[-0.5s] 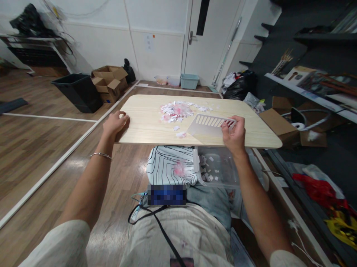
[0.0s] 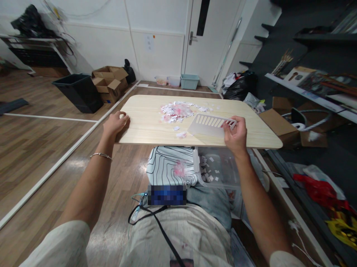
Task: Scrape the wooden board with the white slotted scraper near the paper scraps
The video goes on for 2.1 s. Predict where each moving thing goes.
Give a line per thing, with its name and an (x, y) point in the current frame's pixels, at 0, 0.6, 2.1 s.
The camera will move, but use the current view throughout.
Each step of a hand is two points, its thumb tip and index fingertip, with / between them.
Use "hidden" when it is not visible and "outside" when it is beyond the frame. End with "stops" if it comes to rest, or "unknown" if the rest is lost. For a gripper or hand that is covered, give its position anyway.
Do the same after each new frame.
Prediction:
white slotted scraper: (211, 126) (213, 131) (206, 134)
right hand: (221, 123)/(227, 120) (219, 130)/(229, 124) (214, 135)/(218, 132)

